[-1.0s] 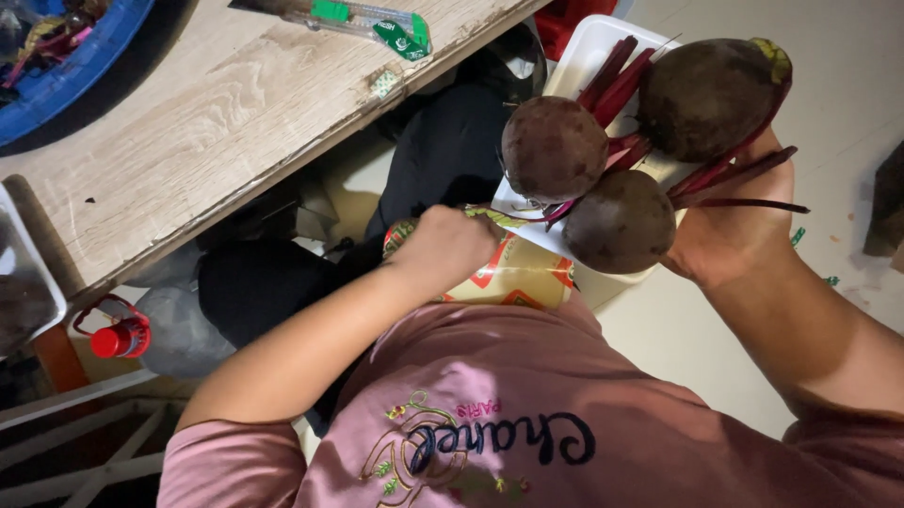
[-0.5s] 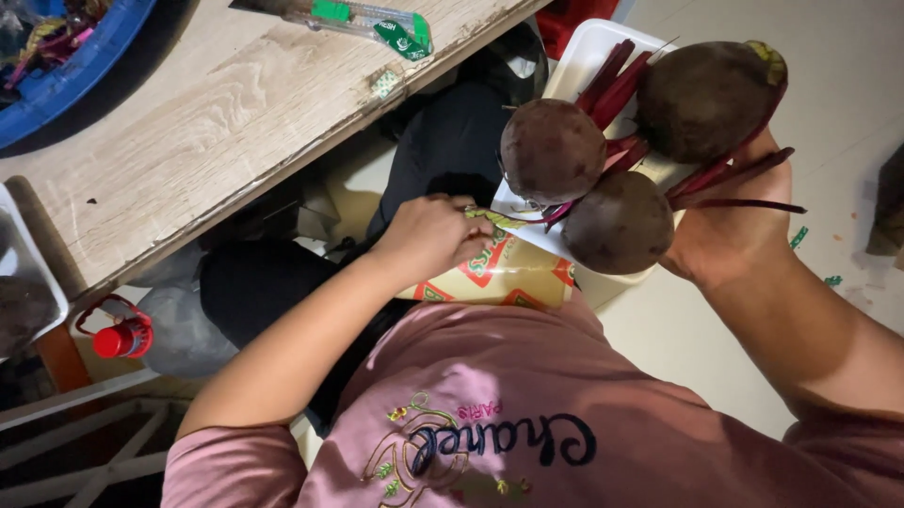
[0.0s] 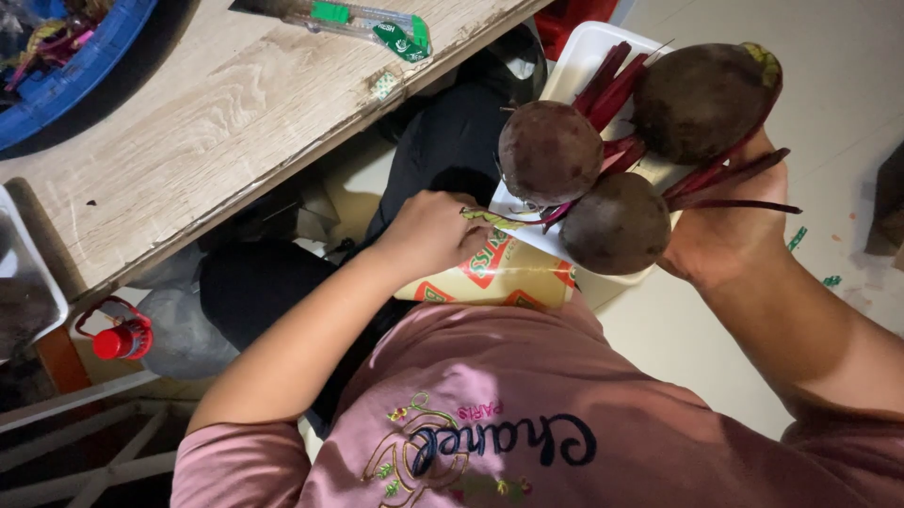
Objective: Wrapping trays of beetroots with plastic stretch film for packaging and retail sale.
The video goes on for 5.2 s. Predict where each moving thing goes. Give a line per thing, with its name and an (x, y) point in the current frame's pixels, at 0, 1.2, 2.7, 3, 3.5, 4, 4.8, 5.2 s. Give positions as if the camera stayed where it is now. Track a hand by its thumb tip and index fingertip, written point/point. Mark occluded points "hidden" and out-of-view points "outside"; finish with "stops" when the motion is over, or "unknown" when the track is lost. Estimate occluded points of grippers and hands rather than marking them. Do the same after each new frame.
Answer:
white foam tray of three beetroots: (619, 155) (609, 157) (680, 145) (668, 143) (648, 152) (644, 155) stops
yellow Bliss stretch film roll: (484, 268) (482, 265) (439, 222) (443, 261) (465, 269) (495, 263) (486, 263) (487, 263)
left hand: (483, 233)/(464, 234) (478, 236)/(467, 229) (438, 142)/(419, 153) (389, 218)/(394, 226) (448, 287)/(457, 225) (504, 274)/(506, 239) (489, 259)/(493, 258) (515, 274)/(504, 248)
right hand: (715, 103)/(657, 89) (699, 101)/(639, 95) (774, 115)/(719, 73) (761, 108)/(713, 66) (740, 111)/(682, 83) (738, 117)/(686, 92) (748, 121)/(699, 98) (742, 119)/(688, 97)

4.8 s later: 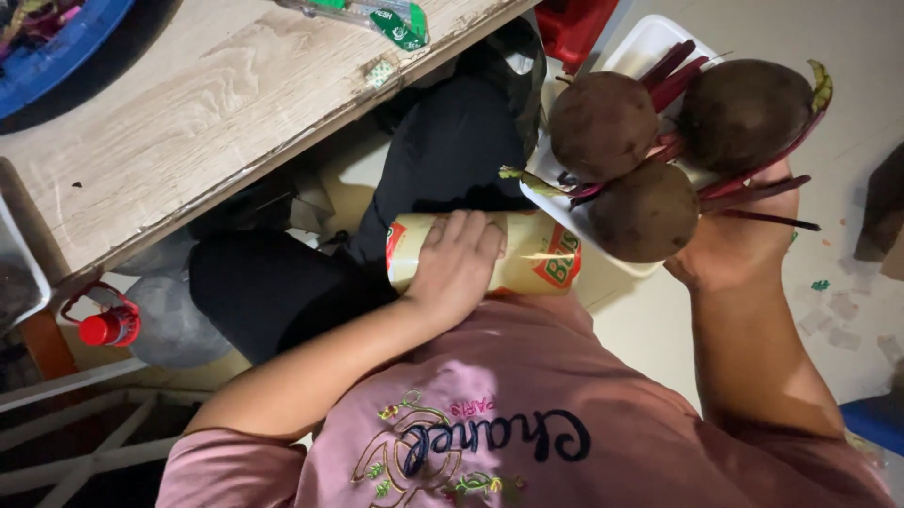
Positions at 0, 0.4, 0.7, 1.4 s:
left hand: (486, 249)/(490, 248) (512, 265)/(501, 238) (508, 256)/(502, 255) (496, 252)/(511, 226)
right hand: (750, 114)/(702, 90) (744, 112)/(692, 87) (750, 113)/(693, 90) (744, 109)/(684, 86)

